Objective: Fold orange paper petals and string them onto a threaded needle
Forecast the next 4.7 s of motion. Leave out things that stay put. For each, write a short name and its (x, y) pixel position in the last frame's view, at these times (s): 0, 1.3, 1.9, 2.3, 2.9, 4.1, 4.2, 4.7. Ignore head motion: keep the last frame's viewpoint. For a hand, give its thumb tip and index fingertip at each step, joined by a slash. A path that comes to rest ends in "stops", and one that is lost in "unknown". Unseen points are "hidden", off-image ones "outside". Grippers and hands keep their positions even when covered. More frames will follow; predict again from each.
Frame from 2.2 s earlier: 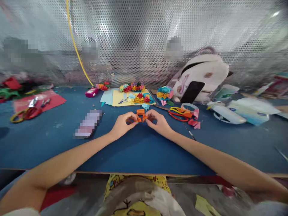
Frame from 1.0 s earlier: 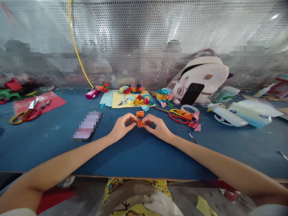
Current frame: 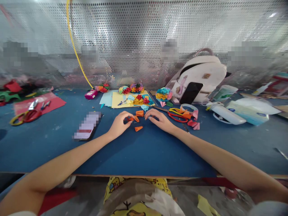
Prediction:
bunch of orange paper petals: (140, 113) (137, 111) (140, 109) (138, 110) (134, 111) stops
left hand: (131, 121)/(135, 119) (127, 120)/(132, 114) (128, 121)/(133, 114) (129, 123)/(134, 116) (131, 123)/(134, 123) (138, 126)/(137, 125) stops
right hand: (148, 117)/(146, 120) (145, 113)/(133, 108) (142, 112)/(137, 107) (141, 113)/(136, 108) (143, 126)/(140, 126) (144, 126)/(145, 124) stops

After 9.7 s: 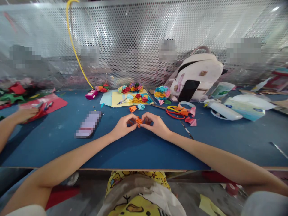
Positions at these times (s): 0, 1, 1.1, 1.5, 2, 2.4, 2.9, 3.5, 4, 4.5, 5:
orange folded paper petal: (139, 122) (139, 124) (139, 124) (140, 128) (139, 129) (139, 128) (141, 125) (141, 126) (140, 129) stops
left hand: (138, 124)/(139, 123) (138, 125)/(138, 122) (137, 125)/(138, 121) (138, 128)/(141, 127) (139, 126)/(140, 127) (140, 126)/(139, 126) (141, 130)/(139, 124) (142, 131)/(138, 127) (143, 132)/(136, 129) (141, 126)/(136, 128) (135, 129)/(139, 129)
right hand: (141, 124)/(143, 122) (141, 125)/(142, 124) (140, 127)/(141, 124) (139, 129)/(141, 126) (139, 127)/(143, 128) (140, 125)/(143, 128) (141, 123)/(143, 124) (141, 123)/(142, 125) (139, 128)/(141, 129) stops

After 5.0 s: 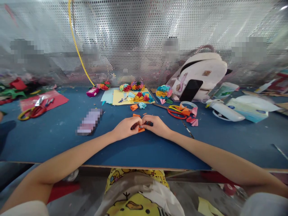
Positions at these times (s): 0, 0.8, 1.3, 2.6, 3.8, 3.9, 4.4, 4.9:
left hand: (136, 128)/(140, 128) (143, 130)/(139, 125) (140, 123)/(141, 123) (139, 122)/(140, 122) (141, 123)/(137, 124) stops

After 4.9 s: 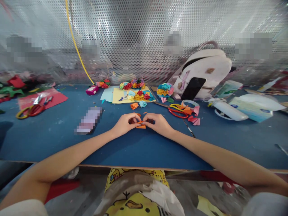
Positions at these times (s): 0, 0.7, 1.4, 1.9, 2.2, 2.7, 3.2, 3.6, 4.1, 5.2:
left hand: (141, 124)/(139, 122) (144, 127)/(141, 120) (141, 129)/(142, 121) (143, 125)/(142, 120) (138, 120)/(139, 120) (136, 119)/(139, 119) (137, 120)/(138, 120) (136, 120)/(139, 120) (138, 121)/(139, 121) (141, 124)/(138, 124)
right hand: (142, 122)/(144, 124) (141, 122)/(142, 125) (142, 127)/(141, 129) (142, 120)/(144, 124) (151, 119)/(149, 119) (152, 119)/(152, 120) (150, 121)/(152, 123) (149, 116)/(150, 118) (148, 120)/(145, 121) (145, 120)/(145, 122)

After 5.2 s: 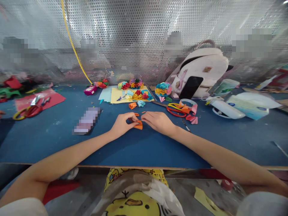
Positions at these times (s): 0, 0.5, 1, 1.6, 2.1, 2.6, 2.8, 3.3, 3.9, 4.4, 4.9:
right hand: (143, 120)/(143, 121) (142, 119)/(143, 121) (142, 121)/(143, 122) (142, 121)/(144, 123) (141, 121)/(142, 122) (142, 121)/(142, 120) (143, 120)/(143, 122) (143, 122)/(143, 124) (140, 125)/(140, 125) (143, 121)/(141, 124) (141, 124)/(141, 125)

